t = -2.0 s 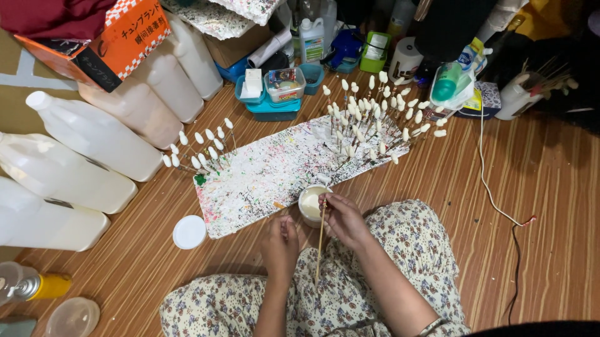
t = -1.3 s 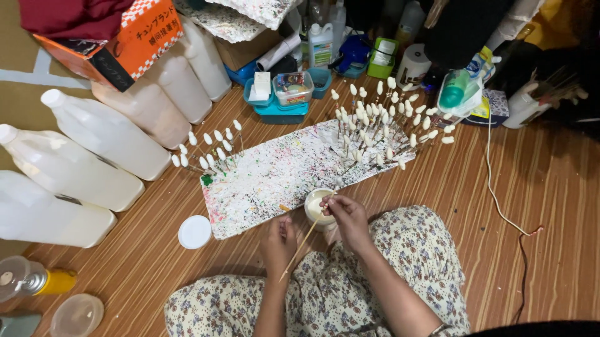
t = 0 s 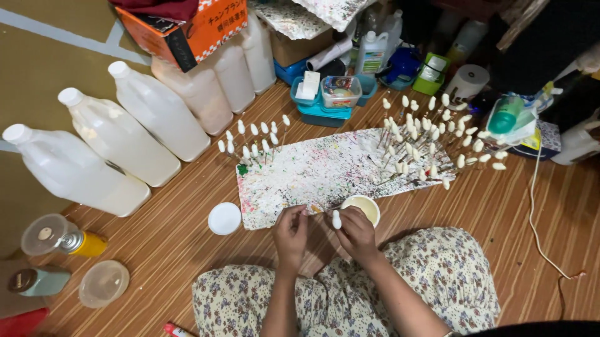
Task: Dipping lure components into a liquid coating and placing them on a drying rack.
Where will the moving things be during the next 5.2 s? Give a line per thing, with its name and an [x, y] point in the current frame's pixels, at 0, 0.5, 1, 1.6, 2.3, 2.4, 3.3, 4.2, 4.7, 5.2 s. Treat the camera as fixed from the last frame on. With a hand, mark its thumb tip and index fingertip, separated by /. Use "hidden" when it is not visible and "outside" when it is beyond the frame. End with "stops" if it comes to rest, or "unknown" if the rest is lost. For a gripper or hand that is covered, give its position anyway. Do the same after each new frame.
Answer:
white lure body on a thin stick: [336, 219] [303, 173] [295, 147] [293, 144] [290, 138] [289, 137] [290, 136] [292, 138] [287, 136] [287, 136]
left hand: [306, 215]/[308, 210] [283, 187]/[283, 183] [284, 184]/[279, 172] [286, 183]/[281, 173] [286, 183]/[282, 173] [286, 184]/[282, 174] [287, 183]/[283, 174] [289, 183]/[285, 174] [297, 176]/[296, 169] [351, 162]/[353, 155]
right hand: [334, 221]/[333, 216] [305, 178]/[301, 175] [297, 157]/[294, 154] [294, 155]/[291, 152] [292, 151]/[290, 149] [291, 150]/[289, 148] [291, 149]/[291, 147] [292, 154]/[293, 149] [323, 160]/[320, 153] [391, 170]/[389, 159]

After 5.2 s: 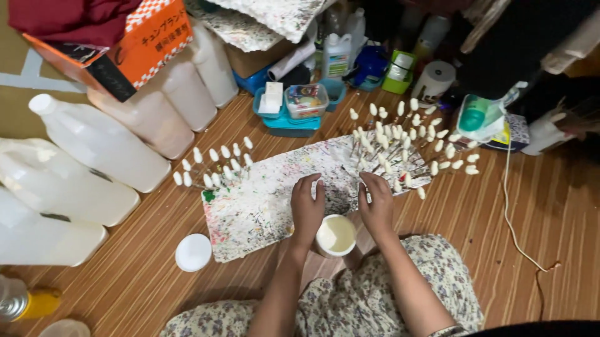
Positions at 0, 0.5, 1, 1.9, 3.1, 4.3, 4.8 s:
white lure body on a thin stick: hidden hidden hidden [331, 141] [331, 238] hidden hidden
left hand: [320, 184]/[321, 176] [347, 149]/[348, 148] [355, 141]/[350, 141] [334, 142]/[337, 144] [314, 240]/[317, 240] [329, 229]/[330, 234] [324, 231]/[325, 235]
right hand: [362, 186]/[359, 175] [368, 163]/[370, 150] [365, 158]/[366, 147] [365, 171]/[364, 159] [345, 229]/[342, 219] stops

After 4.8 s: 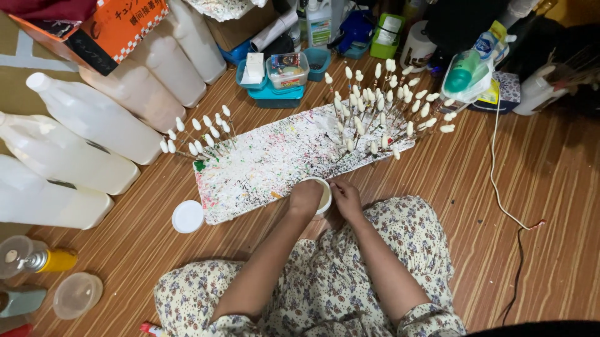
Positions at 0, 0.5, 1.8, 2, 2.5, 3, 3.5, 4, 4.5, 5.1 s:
left hand: [310, 191]/[311, 195] [312, 192]/[314, 197] [295, 229]/[299, 218] [296, 229]/[300, 217] [295, 229]/[298, 219] [299, 233]/[301, 221] [300, 229]/[302, 218] [301, 229]/[303, 222] stops

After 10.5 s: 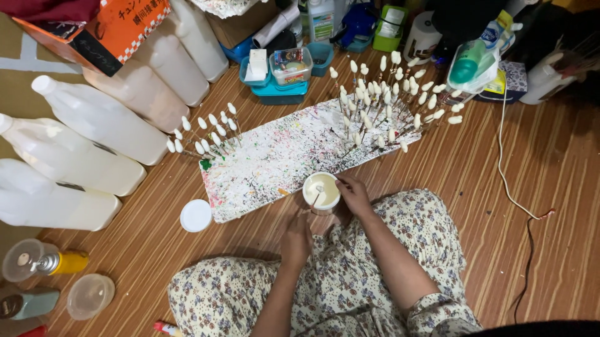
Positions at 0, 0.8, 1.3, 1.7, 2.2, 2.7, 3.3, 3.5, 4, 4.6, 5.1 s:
white lure body on a thin stick: [319, 189] [317, 187] [320, 190] [321, 189] [305, 213] [302, 222] [298, 225] [264, 216] [172, 188] [179, 171] [185, 167]
left hand: [305, 224]/[306, 214] [306, 226]/[306, 215] [307, 220]/[305, 216] [303, 216]/[307, 210] [299, 211]/[299, 210] [301, 214]/[300, 213] [297, 215]/[297, 215] [269, 211]/[276, 213] [189, 187]/[188, 189] [189, 173]/[189, 170] [195, 170]/[194, 167]
right hand: [337, 181]/[336, 176] [337, 182]/[336, 176] [337, 182]/[336, 177] [338, 181]/[336, 175] [338, 181]/[337, 175] [340, 180]/[339, 175] [342, 179]/[339, 174] [336, 177]/[335, 170] [240, 188]/[237, 176] [225, 190]/[221, 176] [225, 189]/[223, 174]

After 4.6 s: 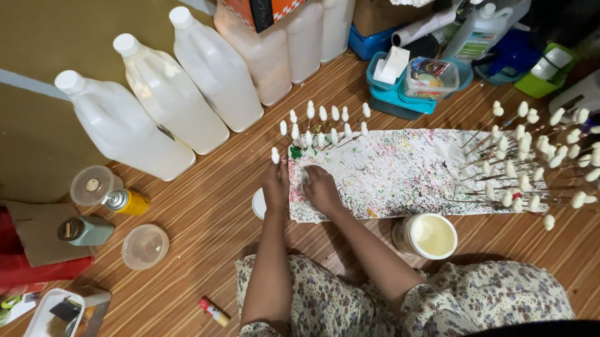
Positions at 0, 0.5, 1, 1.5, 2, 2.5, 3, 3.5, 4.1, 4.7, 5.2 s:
left hand: [285, 161]/[285, 158] [287, 158]/[287, 155] [288, 159]/[290, 156] [290, 157]/[291, 155] [290, 159]/[291, 157] [292, 158]/[290, 155] [290, 156]/[290, 153] [290, 157]/[290, 154] [293, 159]/[293, 156] [295, 159]/[293, 157] [299, 176]/[300, 179]
right hand: [305, 186]/[305, 169] [303, 184]/[305, 167] [303, 185]/[305, 168] [304, 185]/[306, 169] [304, 185]/[305, 168] [303, 186]/[305, 169] [305, 185]/[306, 168] [305, 184]/[306, 168] [305, 184]/[307, 168] [305, 184]/[306, 168] [322, 177]/[322, 160]

